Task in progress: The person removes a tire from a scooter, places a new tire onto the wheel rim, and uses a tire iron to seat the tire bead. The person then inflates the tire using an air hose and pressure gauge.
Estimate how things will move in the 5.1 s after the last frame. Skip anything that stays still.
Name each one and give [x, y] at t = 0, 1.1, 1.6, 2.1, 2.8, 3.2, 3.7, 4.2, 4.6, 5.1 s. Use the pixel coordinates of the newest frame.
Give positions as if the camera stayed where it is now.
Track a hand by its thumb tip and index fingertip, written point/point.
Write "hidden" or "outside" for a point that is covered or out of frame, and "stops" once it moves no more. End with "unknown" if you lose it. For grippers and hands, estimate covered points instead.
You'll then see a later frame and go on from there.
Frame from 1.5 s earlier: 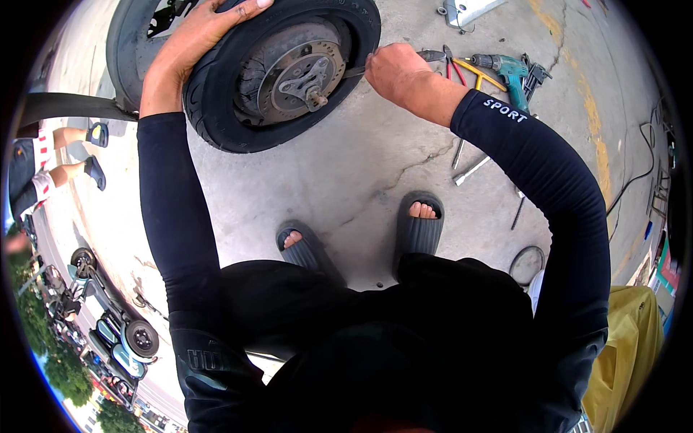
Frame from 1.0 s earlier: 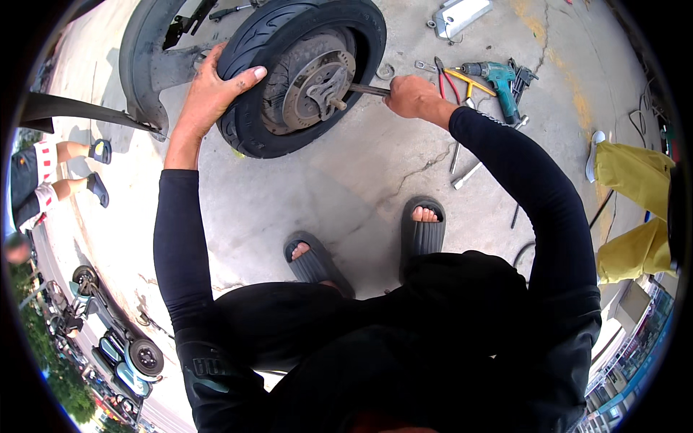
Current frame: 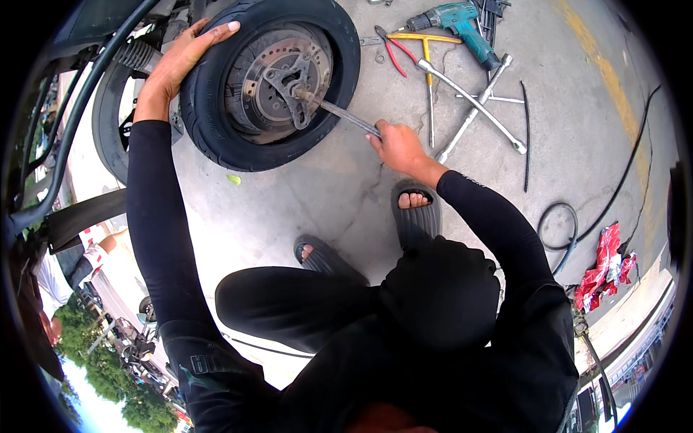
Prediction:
scooter wheel with black tire: [271, 81] [264, 92] [250, 102] [260, 101] [266, 96] [268, 103] [267, 103] [267, 105] [263, 107] [239, 114]
flat silver tire iron: [357, 121] [367, 132] [367, 125] stops
long dark round tire iron: [527, 135] [527, 135] [527, 135] [528, 138] [550, 90] [324, 110] [325, 130] [319, 121] [299, 150] [211, 264]
left hand: [230, 34]/[204, 25] [204, 87]/[192, 74] [202, 96]/[196, 67] [177, 107]/[190, 88] [159, 119]/[187, 112] [174, 137]/[197, 129] [214, 148]/[205, 133] [214, 142]/[204, 130] [215, 132]/[212, 124] [222, 140]/[216, 107]
right hand: [371, 136]/[381, 134] [384, 147]/[393, 142] [401, 150]/[403, 140] [518, 123]/[532, 127] [551, 107]/[553, 106] [372, 131]/[371, 119] [349, 150]/[343, 137] [340, 140]/[330, 126] [316, 156]/[333, 171] [269, 202]/[281, 225]

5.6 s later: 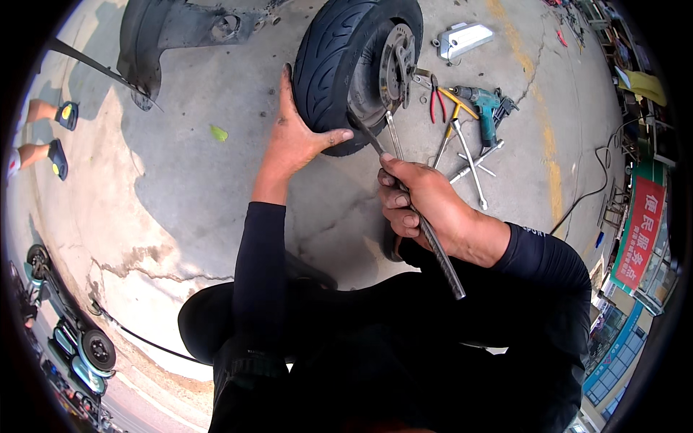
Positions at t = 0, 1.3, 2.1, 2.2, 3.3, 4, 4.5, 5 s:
scooter wheel with black tire: [357, 71] [359, 60] [353, 66] [348, 65] [372, 73] [359, 88] [370, 87] [363, 94]
long dark round tire iron: [409, 197] [460, 72] [440, 2] [455, 37] [531, 43] [518, 143] [532, 141] [390, 181]
left hand: [346, 128]/[286, 69] [336, 120]/[286, 75] [327, 92]/[292, 51] [322, 92]/[289, 51] [335, 108]/[303, 57] [293, 137]/[284, 78] [318, 116]/[314, 62] [307, 107]/[305, 61]
right hand: [383, 156]/[390, 183] [443, 88]/[443, 73] [429, 20]/[454, 16] [444, 48]/[465, 52] [492, 41]/[514, 37] [483, 159]/[500, 148] [450, 147]/[459, 140] [369, 193]/[360, 212]

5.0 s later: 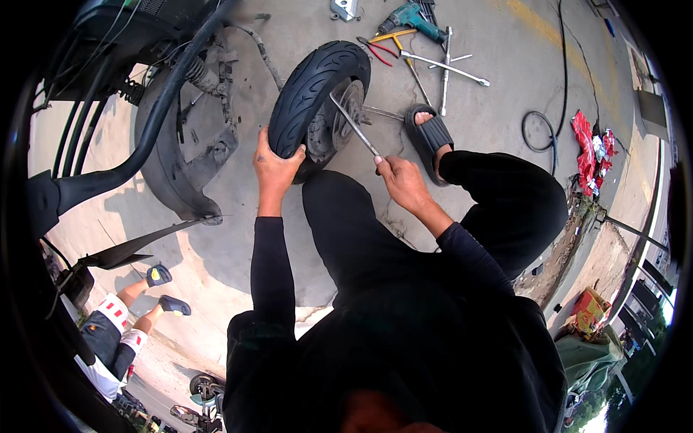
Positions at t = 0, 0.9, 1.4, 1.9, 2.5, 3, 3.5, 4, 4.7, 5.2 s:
scooter wheel with black tire: [321, 110] [315, 110] [312, 109] [310, 111] [305, 112] [317, 109] [311, 120] [310, 111] stops
long dark round tire iron: [370, 147] [349, 153] [335, 153] [323, 163] [353, 141] [331, 63] [347, 36] [379, 114] [314, 157] [315, 157]
left hand: [301, 146]/[275, 126] [293, 151]/[268, 131] [289, 150]/[265, 130] [289, 149]/[262, 129] [282, 150]/[256, 132] [309, 139]/[279, 121] [299, 135]/[269, 117] [286, 129]/[265, 118] stops
right hand: [376, 159]/[384, 172] [351, 158]/[355, 175] [338, 162]/[345, 175] [326, 170]/[331, 186] [356, 150]/[370, 155] [372, 54]/[380, 49] [344, 62]/[354, 58] [378, 115]/[404, 119] [319, 162]/[312, 179] [321, 163]/[316, 181]

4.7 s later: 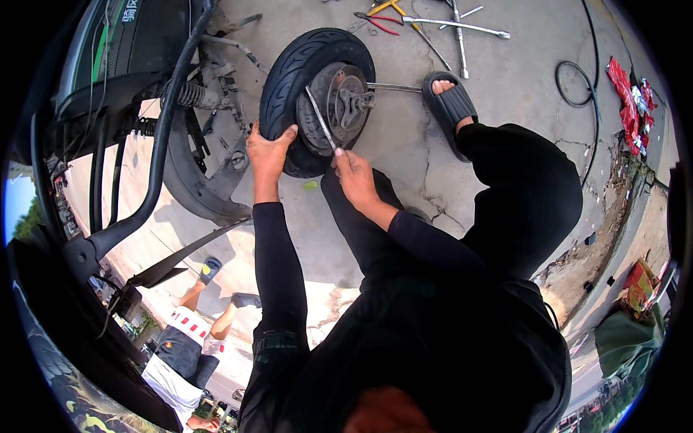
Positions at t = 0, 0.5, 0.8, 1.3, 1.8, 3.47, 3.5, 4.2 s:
long dark round tire iron: [332, 145] [334, 145] [323, 146] [360, 118] [365, 61] [358, 138] [353, 138] [320, 143]
left hand: [294, 126]/[272, 119] [293, 125]/[271, 118] [287, 122]/[264, 118] [286, 129]/[262, 123] [300, 131]/[274, 122] [295, 111]/[276, 104] stops
right hand: [338, 150]/[335, 167] [340, 151]/[340, 169] [329, 150]/[328, 165] [365, 127]/[374, 132] [379, 60]/[370, 56] [364, 144]/[364, 168] [360, 144]/[359, 168] [322, 148]/[315, 169]

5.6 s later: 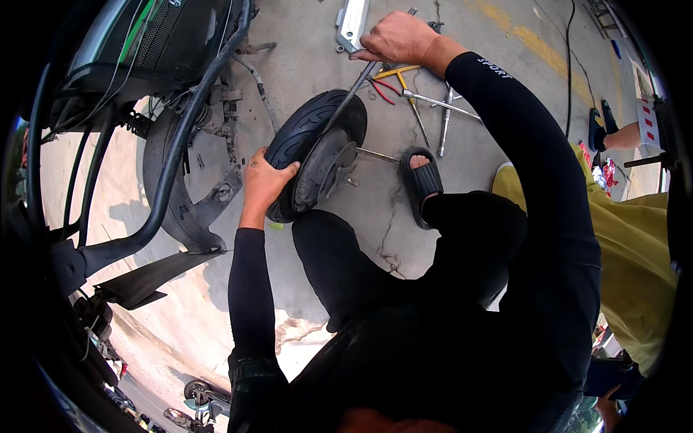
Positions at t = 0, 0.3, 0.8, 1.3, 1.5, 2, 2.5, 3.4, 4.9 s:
scooter wheel with black tire: [315, 155] [324, 152] [320, 157] [320, 157] [320, 157] [317, 157] [316, 161] [317, 156] [303, 166]
long dark round tire iron: [365, 73] [422, 155] [349, 197] [323, 174] [327, 177] [366, 183] [408, 140] [461, 117] [407, 135]
left hand: [299, 164]/[277, 152] [302, 157]/[278, 145] [305, 152]/[277, 138] [303, 152]/[272, 139] [304, 152]/[272, 139] [324, 134]/[283, 105] [314, 146]/[291, 118] [309, 131]/[284, 110] [280, 152]/[250, 139]
right hand: [361, 63]/[386, 52] [418, 160]/[437, 167] [352, 195]/[343, 206] [324, 174]/[309, 188] [330, 171]/[318, 189] [368, 183]/[372, 205] [410, 137]/[436, 145] [471, 125]/[474, 143] [419, 137]/[435, 143]

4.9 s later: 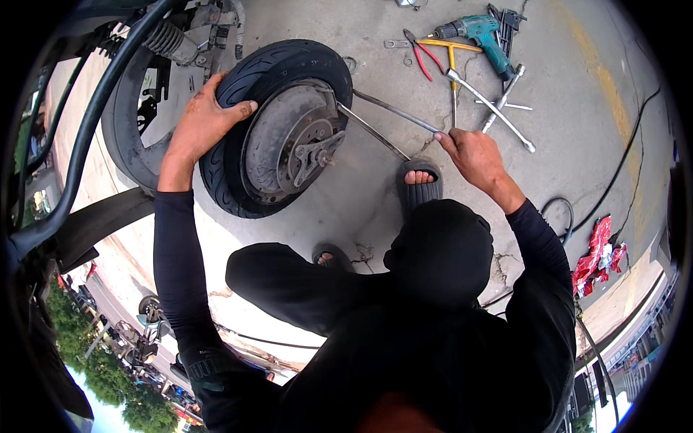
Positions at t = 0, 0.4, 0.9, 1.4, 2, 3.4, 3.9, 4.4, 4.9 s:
scooter wheel with black tire: [277, 129] [275, 130] [290, 124] [285, 143] [331, 138] [293, 101] [286, 94] [248, 107] [253, 126]
flat silver tire iron: [376, 133] [376, 133] [368, 129] [390, 86] [442, 167] stops
long dark round tire iron: [428, 127] [398, 105] [372, 118] [393, 63] hidden hidden hidden [396, 149] [396, 149]
left hand: [249, 108]/[223, 81] [242, 120]/[211, 95] [283, 117]/[235, 85] [247, 186]/[218, 137] [290, 223]/[249, 137] [283, 116]/[238, 81] [219, 60]/[199, 46] [234, 55]/[203, 47] [231, 123]/[202, 112]
right hand: [442, 136]/[458, 150] [405, 114]/[424, 126] [373, 125]/[377, 135] [401, 94]/[408, 99] [392, 53]/[365, 68] [361, 31]/[337, 40] [357, 75]/[368, 53] [389, 48]/[385, 29] [248, 179]/[216, 159]

